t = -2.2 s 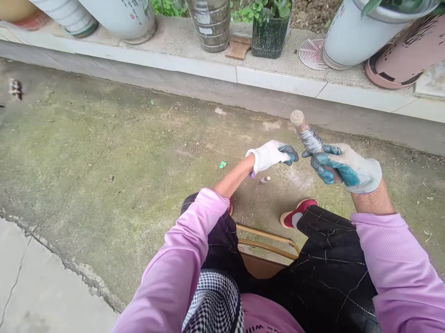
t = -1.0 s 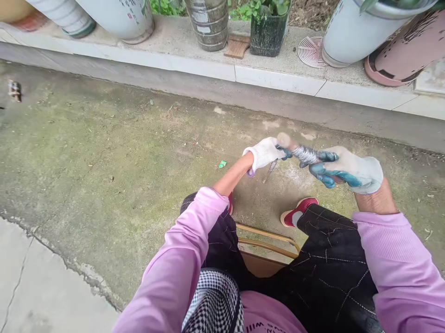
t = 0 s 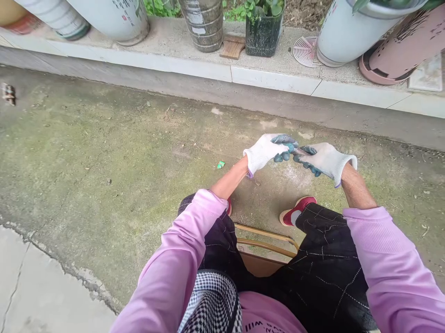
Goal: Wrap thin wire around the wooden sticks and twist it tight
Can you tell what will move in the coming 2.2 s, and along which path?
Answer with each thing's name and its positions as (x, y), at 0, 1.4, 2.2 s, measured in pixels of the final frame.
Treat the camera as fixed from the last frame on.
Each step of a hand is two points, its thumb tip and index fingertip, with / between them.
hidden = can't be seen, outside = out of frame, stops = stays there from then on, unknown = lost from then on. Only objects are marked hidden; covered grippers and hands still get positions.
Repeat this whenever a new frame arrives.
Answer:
thick wooden stick wound with wire: (298, 151) hidden (295, 160)
thin wooden stick with a little wire: hidden (244, 177) (266, 175)
left hand: (293, 150)/(298, 148) (286, 157)/(291, 158) (283, 162)/(288, 165)

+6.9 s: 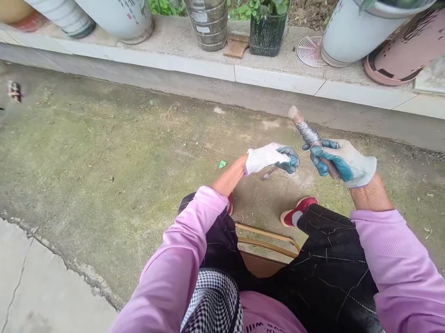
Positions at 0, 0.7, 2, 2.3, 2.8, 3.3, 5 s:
thick wooden stick wound with wire: (312, 140) (324, 131) (293, 175) (294, 162) (296, 182) (298, 170) hidden
thin wooden stick with a little wire: (269, 173) (270, 174) hidden hidden (263, 184) hidden (250, 187)
left hand: (297, 166)/(295, 164) (298, 150)/(297, 155) (285, 182)/(284, 185) (296, 176)/(293, 178) (284, 174)/(285, 173) (283, 173)/(284, 176) (274, 171)/(275, 173)
right hand: (306, 156)/(315, 151) (315, 142)/(320, 144) (296, 186)/(300, 186) (294, 174)/(302, 177) (299, 200)/(300, 193) (301, 179)/(309, 180) unknown

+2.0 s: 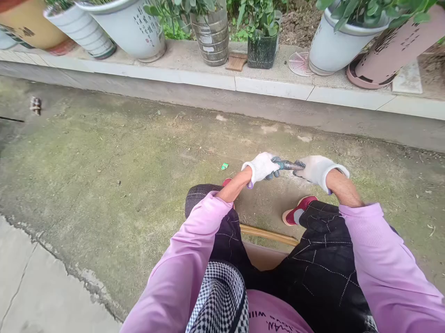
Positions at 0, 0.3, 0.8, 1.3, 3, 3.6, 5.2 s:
thick wooden stick wound with wire: (289, 166) (288, 153) (290, 166) (293, 161) hidden (288, 173) (283, 176)
thin wooden stick with a little wire: hidden hidden (262, 174) hidden (250, 175) (254, 175) hidden
left hand: (281, 170)/(280, 173) (291, 162)/(288, 165) (280, 163)/(281, 162) (280, 162)/(280, 165) (271, 159)/(272, 161) (274, 162)/(273, 164) (268, 160)/(270, 162)
right hand: (292, 175)/(296, 175) (290, 164)/(296, 166) (293, 181)/(295, 177) (297, 169)/(304, 169) unknown

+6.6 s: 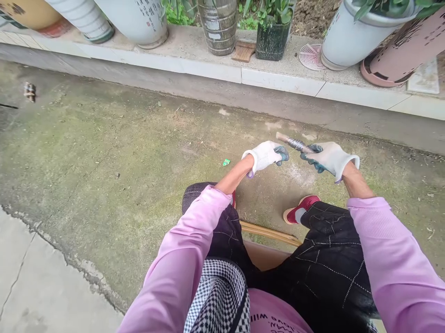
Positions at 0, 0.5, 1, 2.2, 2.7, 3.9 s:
thick wooden stick wound with wire: (299, 146) (311, 156) (295, 159) hidden (311, 143) hidden
thin wooden stick with a little wire: hidden (271, 172) hidden (260, 176) hidden (266, 177)
left hand: (280, 159)/(286, 162) (278, 161)/(281, 164) (281, 159)/(283, 162) (285, 163)/(288, 166) (282, 161)/(286, 163) (292, 165)/(294, 166)
right hand: (294, 156)/(303, 156) (308, 175)/(307, 170) (300, 168)/(305, 169) unknown

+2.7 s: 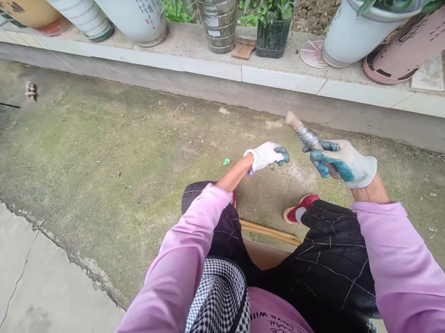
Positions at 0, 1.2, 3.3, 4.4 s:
thick wooden stick wound with wire: (311, 142) hidden (301, 145) (359, 100)
thin wooden stick with a little wire: hidden (266, 176) (257, 181) (296, 194)
left hand: (282, 160)/(287, 162) (293, 164)/(294, 165) (287, 166)/(293, 166) (292, 186)/(300, 181)

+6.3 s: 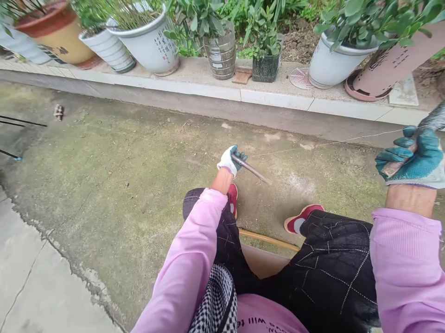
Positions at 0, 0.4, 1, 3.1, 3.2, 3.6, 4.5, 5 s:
thick wooden stick wound with wire: (424, 132) (433, 151) (290, 132) hidden (298, 145) (299, 154) (305, 141) hidden
thin wooden stick with a little wire: (249, 167) (261, 174) (286, 188) (276, 180) (272, 181) (266, 179) (255, 184) (254, 183)
right hand: (413, 133)/(411, 133) (438, 117)/(437, 123) (285, 146)/(296, 148) unknown

